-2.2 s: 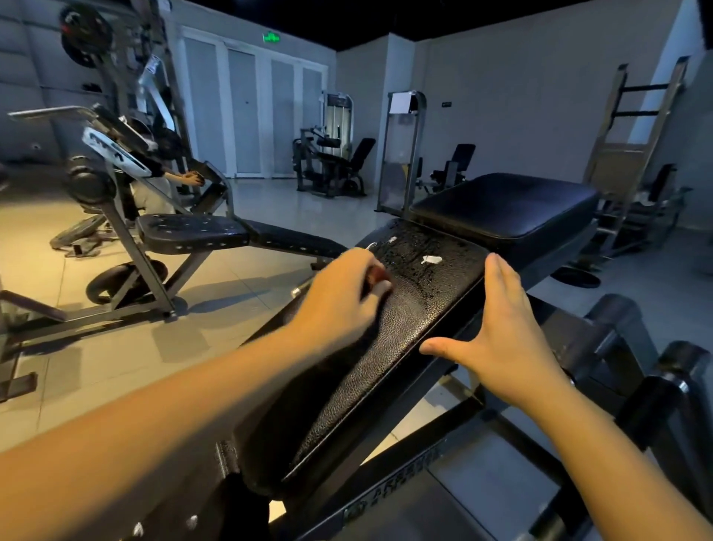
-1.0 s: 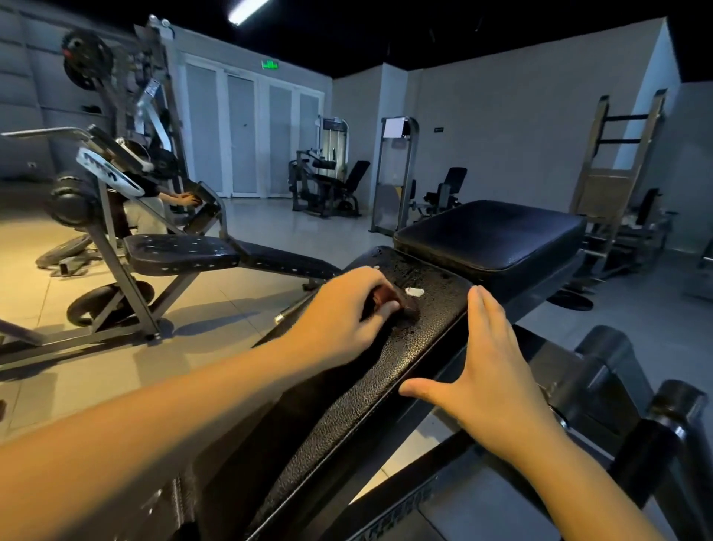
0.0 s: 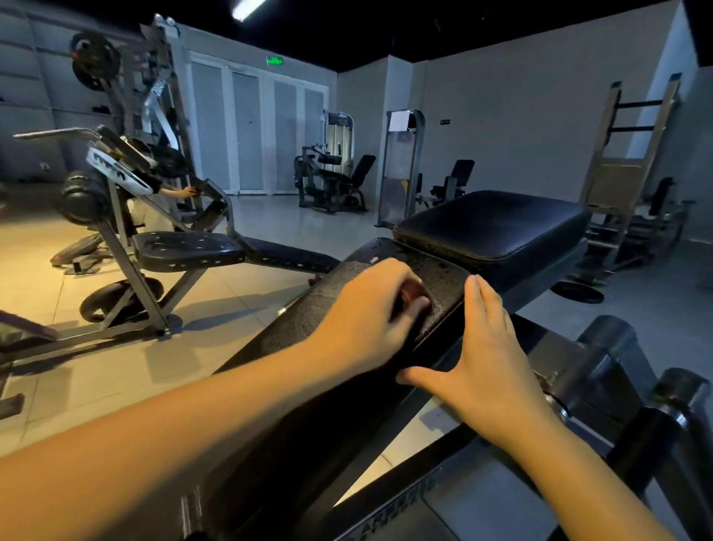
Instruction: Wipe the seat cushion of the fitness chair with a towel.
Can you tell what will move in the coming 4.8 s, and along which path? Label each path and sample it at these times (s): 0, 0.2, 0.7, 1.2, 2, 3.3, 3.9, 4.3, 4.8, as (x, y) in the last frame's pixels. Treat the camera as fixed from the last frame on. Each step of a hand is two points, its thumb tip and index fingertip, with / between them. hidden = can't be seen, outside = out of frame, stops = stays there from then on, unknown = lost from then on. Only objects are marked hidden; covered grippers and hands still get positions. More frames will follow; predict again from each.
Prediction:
small reddish-brown towel: (411, 293) (326, 261) (364, 244) (370, 246) (353, 244) (418, 284) (365, 234) (399, 248) (387, 249)
left hand: (421, 301)/(414, 291) (338, 262)/(324, 267) (374, 248)/(361, 249) (383, 252)/(371, 252) (365, 248)/(356, 248) (431, 293)/(423, 284) (376, 239)/(364, 242) (409, 256)/(400, 253) (398, 253)/(386, 253)

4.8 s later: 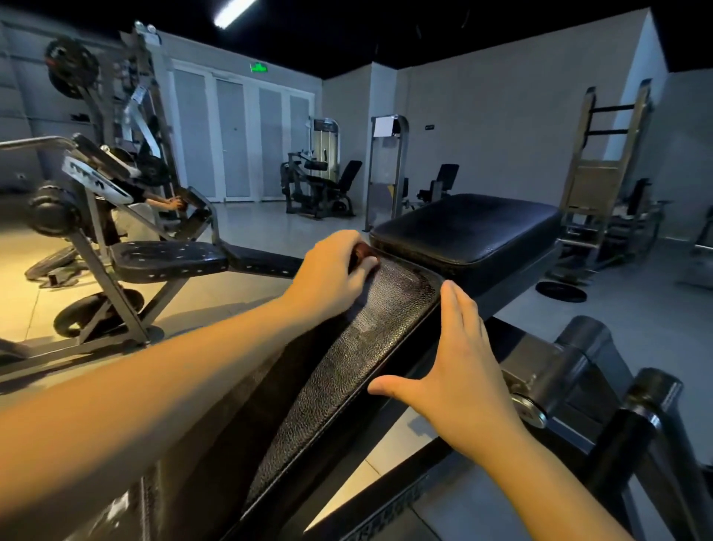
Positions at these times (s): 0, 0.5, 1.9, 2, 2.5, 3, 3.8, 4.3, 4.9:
small reddish-brown towel: (361, 254) (380, 274) (413, 282) (404, 281) (405, 287) (383, 309) (325, 266) (370, 258) (394, 255)
left hand: (372, 258)/(360, 258) (389, 280)/(383, 273) (422, 291)/(416, 283) (413, 288)/(405, 280) (420, 297)/(411, 289) (395, 317)/(391, 307) (341, 270)/(330, 270) (387, 263)/(375, 264) (406, 259)/(394, 259)

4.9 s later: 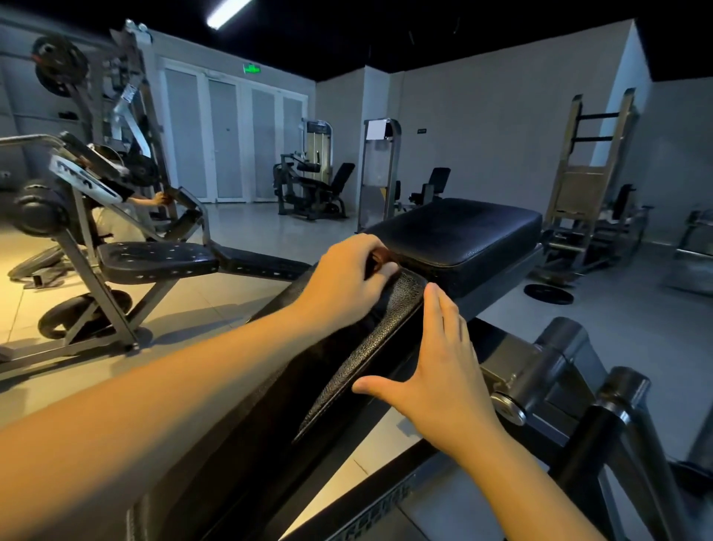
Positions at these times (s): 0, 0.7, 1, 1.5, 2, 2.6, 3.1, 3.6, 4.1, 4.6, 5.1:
small reddish-brown towel: (380, 258) (324, 247) (343, 265) (335, 279) (323, 289) (285, 276) (305, 283) (323, 281) (334, 316) (329, 318) (290, 301)
left hand: (392, 262)/(380, 262) (334, 249)/(320, 255) (354, 271)/(345, 269) (348, 285)/(342, 280) (337, 297)/(332, 292) (301, 280)/(291, 283) (322, 290)/(311, 287) (339, 286)/(329, 282) (350, 327)/(343, 318) (343, 327)/(338, 318) (306, 305)/(300, 300)

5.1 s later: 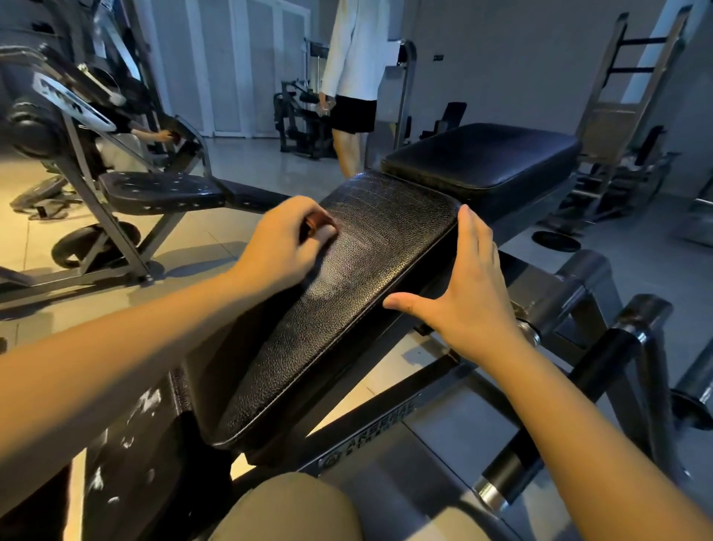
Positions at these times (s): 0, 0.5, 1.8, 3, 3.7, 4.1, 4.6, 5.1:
small reddish-brown towel: (315, 223) (290, 218) (352, 183) (360, 171) (368, 186) (373, 220) (305, 208) (322, 232)
left hand: (332, 227)/(324, 223) (304, 223)/(295, 220) (365, 189)/(351, 189) (375, 177)/(361, 177) (382, 194)/(372, 190) (385, 228)/(377, 220) (318, 212)/(307, 211) (339, 239)/(329, 233)

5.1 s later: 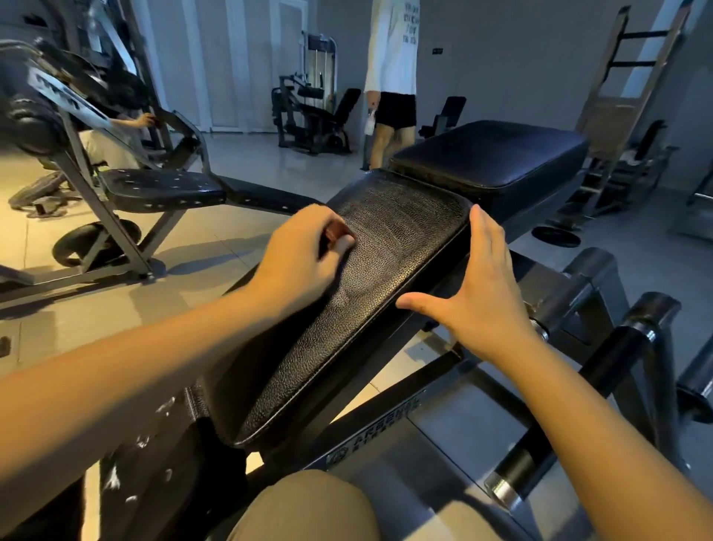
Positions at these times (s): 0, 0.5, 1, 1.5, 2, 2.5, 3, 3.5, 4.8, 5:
small reddish-brown towel: (333, 232) (346, 277) (331, 224) (345, 192) (405, 203) (390, 190) (371, 170) (409, 188) (344, 209) (332, 240)
left hand: (350, 239)/(340, 233) (359, 285)/(357, 275) (347, 230)/(338, 225) (356, 195)/(341, 194) (422, 214)/(407, 210) (403, 199)/(388, 195) (380, 173)/(366, 174) (427, 198)/(411, 197) (347, 216)/(341, 207) (359, 241)/(351, 237)

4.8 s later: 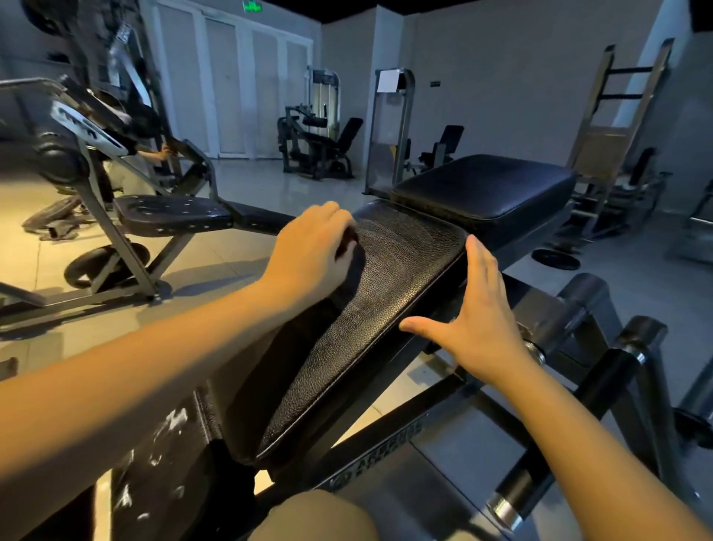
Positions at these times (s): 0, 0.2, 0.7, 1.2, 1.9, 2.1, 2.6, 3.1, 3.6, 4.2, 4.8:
small reddish-brown towel: (349, 238) (339, 266) (351, 321) (334, 299) (352, 248) (360, 257) (347, 224) (387, 213) (419, 217) (415, 210) (421, 198)
left hand: (352, 244)/(346, 236) (363, 268)/(356, 264) (345, 319)/(349, 299) (324, 298)/(332, 277) (354, 239)/(353, 230) (360, 261)/(357, 235) (353, 218)/(347, 205) (395, 210)/(390, 197) (426, 216)/(424, 197) (418, 209)/(415, 195) (429, 196)/(422, 192)

